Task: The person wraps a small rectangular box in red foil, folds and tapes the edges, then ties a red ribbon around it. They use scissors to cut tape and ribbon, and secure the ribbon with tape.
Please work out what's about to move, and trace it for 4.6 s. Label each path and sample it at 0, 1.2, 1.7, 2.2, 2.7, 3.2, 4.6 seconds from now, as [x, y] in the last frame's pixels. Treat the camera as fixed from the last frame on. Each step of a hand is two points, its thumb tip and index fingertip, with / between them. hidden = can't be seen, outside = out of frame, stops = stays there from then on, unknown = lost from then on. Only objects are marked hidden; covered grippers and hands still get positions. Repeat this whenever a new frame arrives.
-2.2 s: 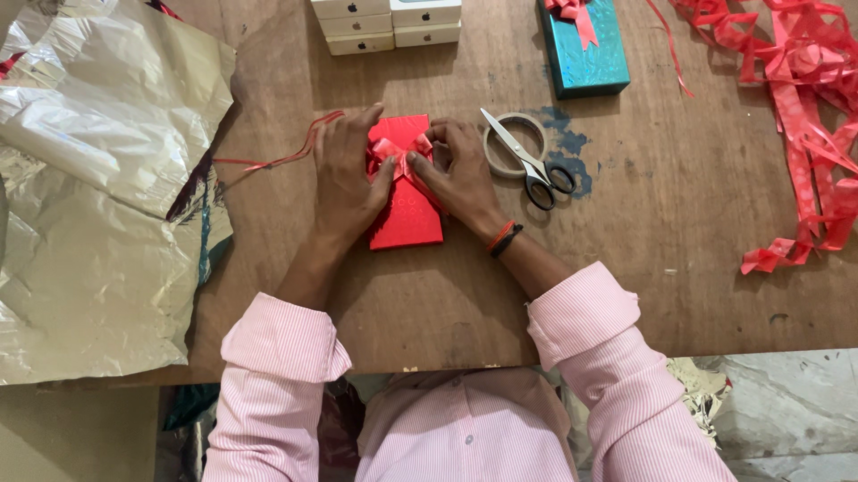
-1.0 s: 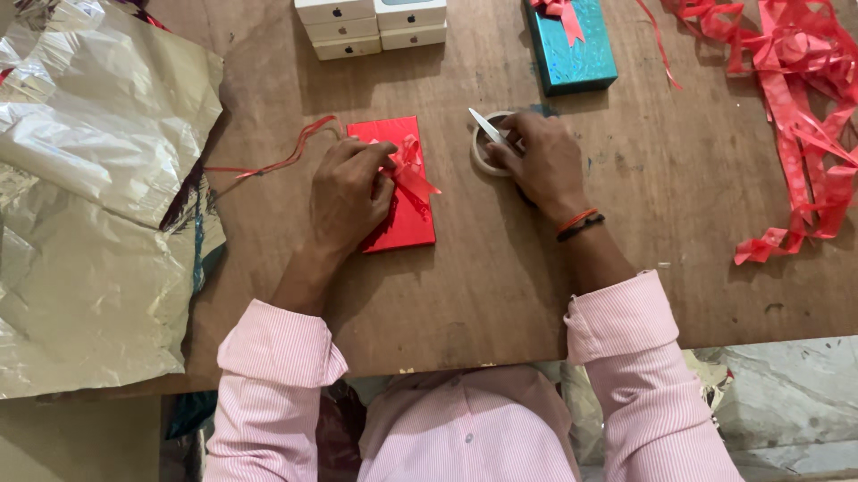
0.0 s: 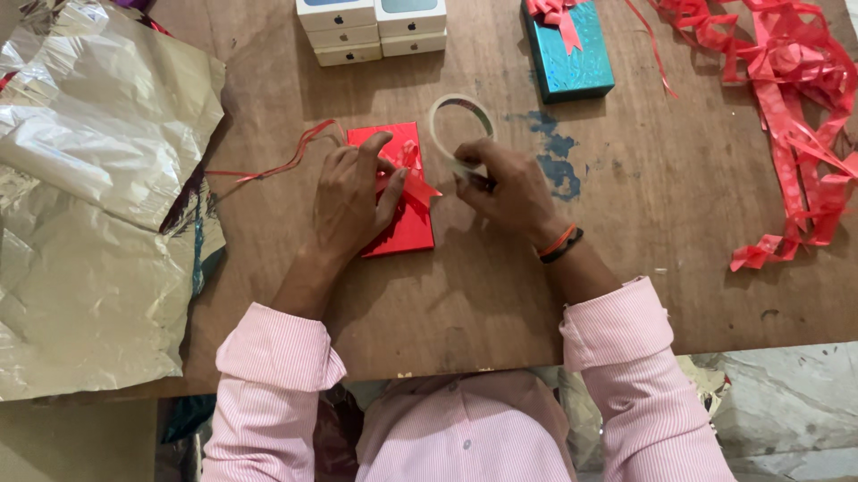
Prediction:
black-handled scissors: [480, 177] [483, 169] [489, 176] [500, 166] [469, 186] [476, 185] [495, 168]
roll of clear tape: [461, 130] [436, 144] [425, 148] [430, 149] [429, 155] [439, 144] [442, 143]
left hand: [405, 171]/[388, 135] [415, 176]/[391, 161] [401, 167]/[387, 131] [394, 161]/[388, 142] [401, 164]/[393, 142] [400, 165]/[390, 140] [395, 162]/[383, 159]
right hand: [460, 180]/[461, 152] [454, 160]/[454, 144] [458, 164]/[452, 153] [475, 150]/[459, 138] [445, 183]/[437, 153] [455, 171]/[446, 158] [482, 166]/[468, 158]

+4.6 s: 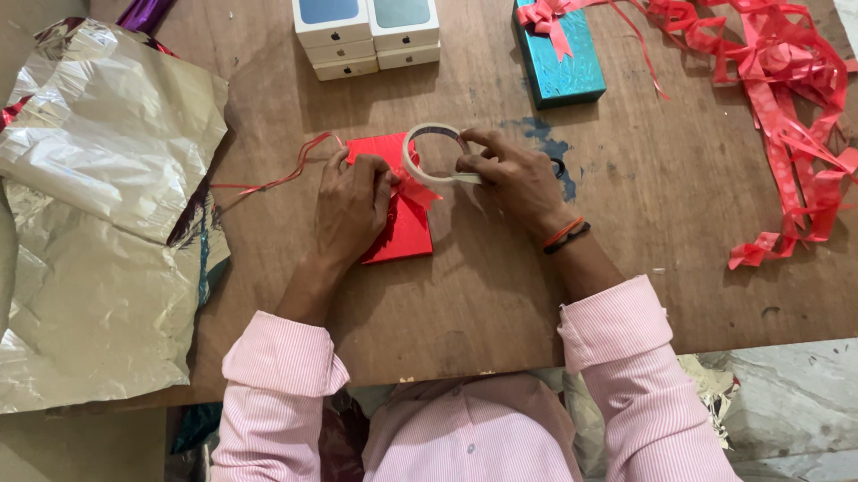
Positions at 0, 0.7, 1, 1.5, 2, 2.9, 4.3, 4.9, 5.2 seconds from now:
black-handled scissors: [488, 175] [484, 171] [525, 160] [513, 142] [492, 118] [456, 195] [451, 198] [460, 160] [487, 132]
roll of clear tape: [436, 153] [435, 162] [435, 161] [434, 161] [433, 161] [433, 160] [431, 160] [431, 161] [460, 125]
right hand: [477, 174]/[462, 167] [479, 173]/[459, 146] [516, 119]/[499, 113] [500, 122]/[493, 105] [493, 143]/[494, 101] [475, 186]/[424, 156] [456, 205]/[426, 179] [458, 193]/[441, 183] [470, 167]/[467, 151]

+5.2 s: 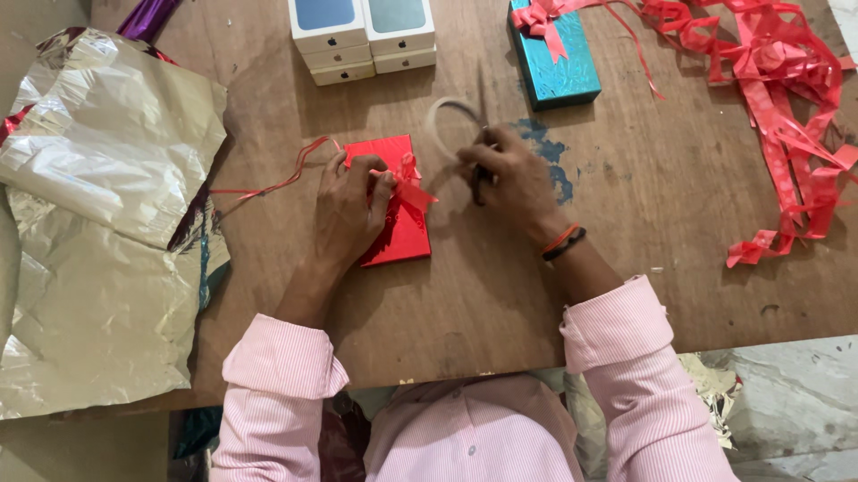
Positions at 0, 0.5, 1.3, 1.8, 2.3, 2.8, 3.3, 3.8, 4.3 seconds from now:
black-handled scissors: [483, 137] [516, 129] [505, 147] [513, 159] stops
roll of clear tape: [456, 130] [508, 138] stops
right hand: [467, 171]/[463, 156] [505, 163]/[503, 157] [508, 167]/[502, 135] [420, 167]/[417, 146] [413, 183]/[414, 168] [415, 185]/[416, 175] [421, 183]/[421, 173] [432, 175]/[433, 164] [420, 178]/[419, 171]

